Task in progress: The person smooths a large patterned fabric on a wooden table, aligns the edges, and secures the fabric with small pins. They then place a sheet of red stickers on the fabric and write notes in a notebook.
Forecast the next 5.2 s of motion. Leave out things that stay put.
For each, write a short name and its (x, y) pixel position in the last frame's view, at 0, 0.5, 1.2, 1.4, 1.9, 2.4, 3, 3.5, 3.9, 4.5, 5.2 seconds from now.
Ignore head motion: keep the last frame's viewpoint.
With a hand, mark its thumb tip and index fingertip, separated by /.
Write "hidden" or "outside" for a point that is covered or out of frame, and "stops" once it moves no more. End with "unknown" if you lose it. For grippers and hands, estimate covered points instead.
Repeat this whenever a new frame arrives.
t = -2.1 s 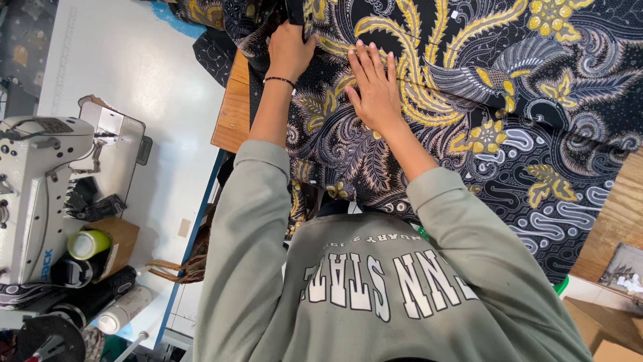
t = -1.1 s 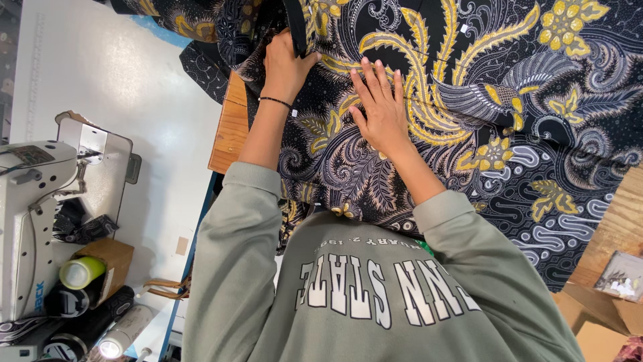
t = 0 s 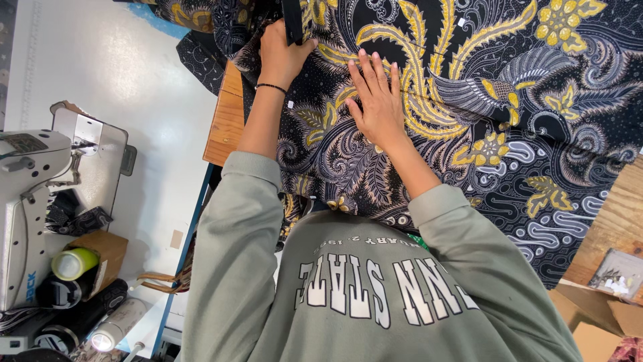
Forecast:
black and gold batik shirt: (440, 101) (436, 100) (440, 101) (440, 102) (423, 101) (424, 99) (419, 99) (423, 106) (427, 102) (408, 110) (411, 117)
left hand: (315, 41)/(302, 37) (314, 43)/(308, 27) (313, 44)/(302, 27) (311, 51)/(316, 49) (361, 61)/(311, 43) (333, 61)/(310, 33) (348, 81)/(320, 52) (351, 77)/(323, 47) (355, 75)/(323, 45) (354, 86)/(305, 56) (356, 65)/(295, 49)
right hand: (346, 99)/(351, 60) (347, 100)/(351, 63) (348, 99)/(352, 62) (349, 99)/(356, 62) (333, 106)/(341, 64) (349, 80)/(342, 58) (288, 43)/(302, 31) (298, 28)/(311, 28) (295, 33)/(310, 24) (520, 146)/(552, 125) (615, 166)/(622, 168)

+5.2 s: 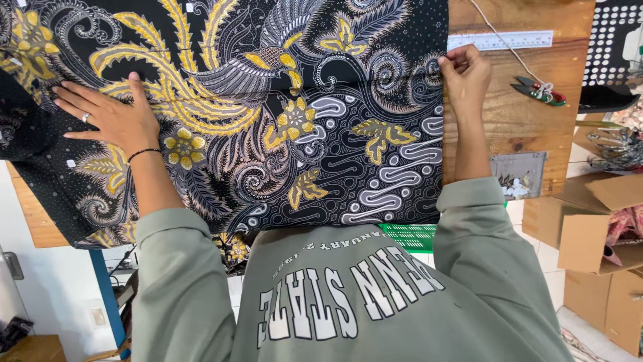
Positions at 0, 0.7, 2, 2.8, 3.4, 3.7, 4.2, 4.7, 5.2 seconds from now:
left hand: (136, 72)/(64, 84) (135, 75)/(63, 82) (136, 73)/(65, 82) (138, 72)/(66, 78) (159, 82)/(71, 74) (152, 79)/(63, 70) (132, 76)/(50, 72) stops
right hand: (442, 59)/(450, 58) (407, 77)/(403, 73) (437, 72)/(448, 64) (421, 70)/(420, 72) (429, 75)/(423, 71) (463, 8)/(458, 2) outside outside (433, 28)/(444, 24)

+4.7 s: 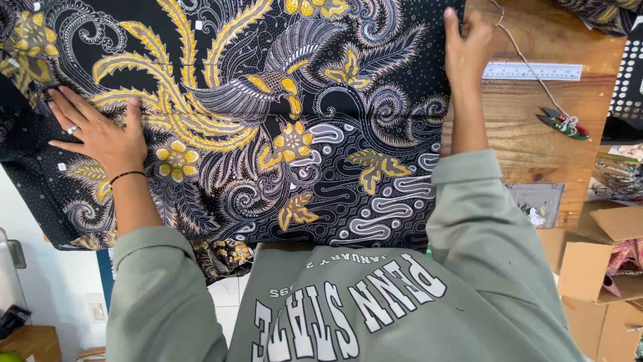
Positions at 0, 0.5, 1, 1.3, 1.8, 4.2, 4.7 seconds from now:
right hand: (448, 18)/(453, 27) (437, 64)/(449, 60) (434, 107)/(433, 97) (435, 123)/(443, 109) (429, 122)/(443, 111) (435, 124)/(437, 119) (433, 118)/(436, 109)

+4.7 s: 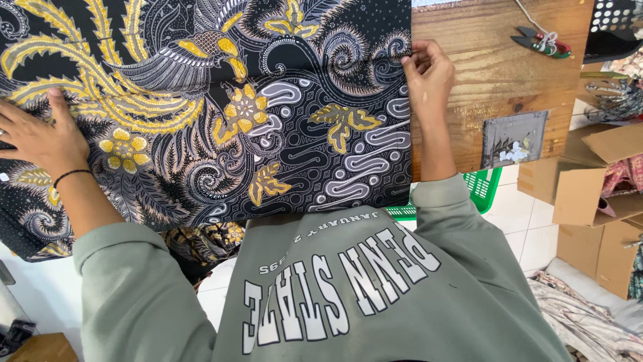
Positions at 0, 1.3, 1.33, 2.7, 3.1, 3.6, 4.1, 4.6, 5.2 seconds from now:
right hand: (407, 60)/(409, 49) (403, 54)/(409, 55) (403, 54)/(409, 56) (411, 52)/(411, 56) (412, 48)/(410, 54) (405, 50)/(409, 53) (405, 59)/(406, 50) (396, 65)/(405, 48) (403, 65)/(407, 48)

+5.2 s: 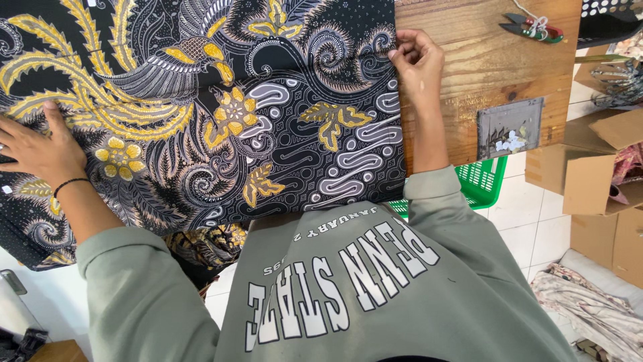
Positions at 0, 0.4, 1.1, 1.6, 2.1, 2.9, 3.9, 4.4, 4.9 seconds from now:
left hand: (56, 107)/outside (57, 103)/outside (58, 89)/outside stops
right hand: (393, 54)/(395, 36) (400, 52)/(394, 39) (347, 97)/(375, 60) (427, 73)/(453, 46) outside unknown

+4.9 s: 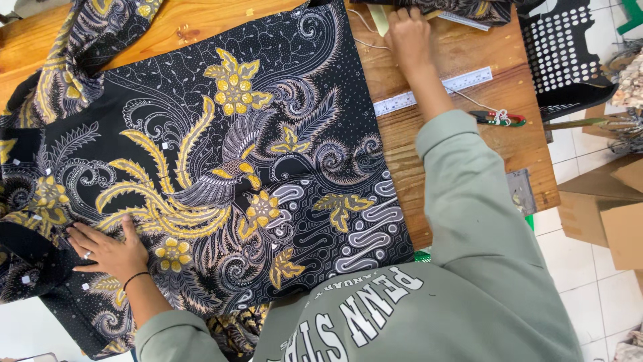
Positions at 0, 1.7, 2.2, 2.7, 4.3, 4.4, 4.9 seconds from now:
folded batik garment: (457, 8) outside (439, 7) (447, 18) (529, 110) stops
yellow-covered notebook: (384, 18) (410, 10) (410, 10) (410, 10) hidden hidden hidden
right hand: (390, 32)/(394, 21) outside unknown

